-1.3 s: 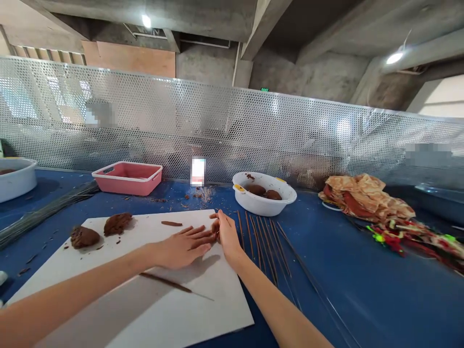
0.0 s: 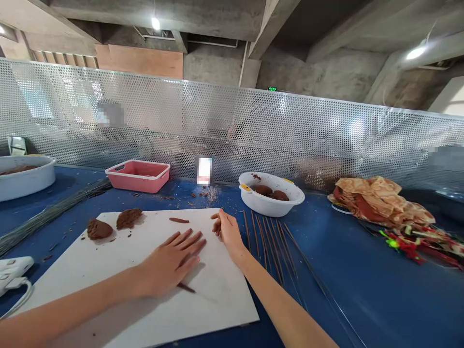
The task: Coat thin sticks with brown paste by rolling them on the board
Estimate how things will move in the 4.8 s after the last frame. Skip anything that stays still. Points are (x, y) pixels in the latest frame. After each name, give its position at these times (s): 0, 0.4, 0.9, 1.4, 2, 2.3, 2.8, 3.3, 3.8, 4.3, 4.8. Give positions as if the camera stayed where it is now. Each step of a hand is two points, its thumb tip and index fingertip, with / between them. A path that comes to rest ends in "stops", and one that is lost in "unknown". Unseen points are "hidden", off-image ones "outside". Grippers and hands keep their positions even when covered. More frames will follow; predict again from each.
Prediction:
thin stick coated with brown paste: (173, 281) (176, 273) (178, 273) (170, 294) (171, 294) (182, 272) (182, 275) (176, 270) (177, 263) (173, 270) (171, 258)
left hand: (197, 260)/(208, 241) (180, 250)/(191, 233) (201, 251)/(207, 233) (196, 286)/(211, 259) (208, 286)/(221, 258) (219, 246)/(223, 236) (224, 262)/(230, 245) (146, 255)/(157, 247) (150, 252)/(152, 259) (149, 269)/(150, 277) (128, 263)/(128, 270)
right hand: (218, 207)/(211, 220) (217, 208)/(211, 220) (215, 209)/(210, 222) (217, 209)/(210, 220) (217, 207)/(210, 220) (220, 206)/(213, 219) (221, 207)/(214, 218) (212, 212)/(208, 220) (177, 248)/(177, 243) (163, 271)/(166, 272) (172, 265)/(172, 265)

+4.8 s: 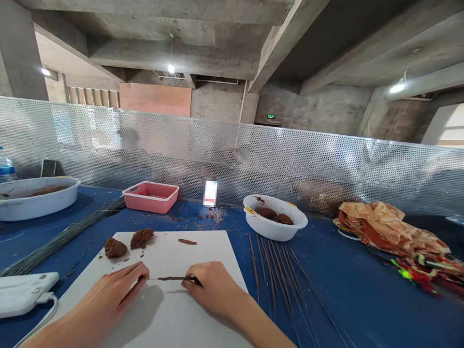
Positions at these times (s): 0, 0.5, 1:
right hand: (185, 284)/(184, 286) (194, 278)/(190, 281) (181, 295)/(184, 282)

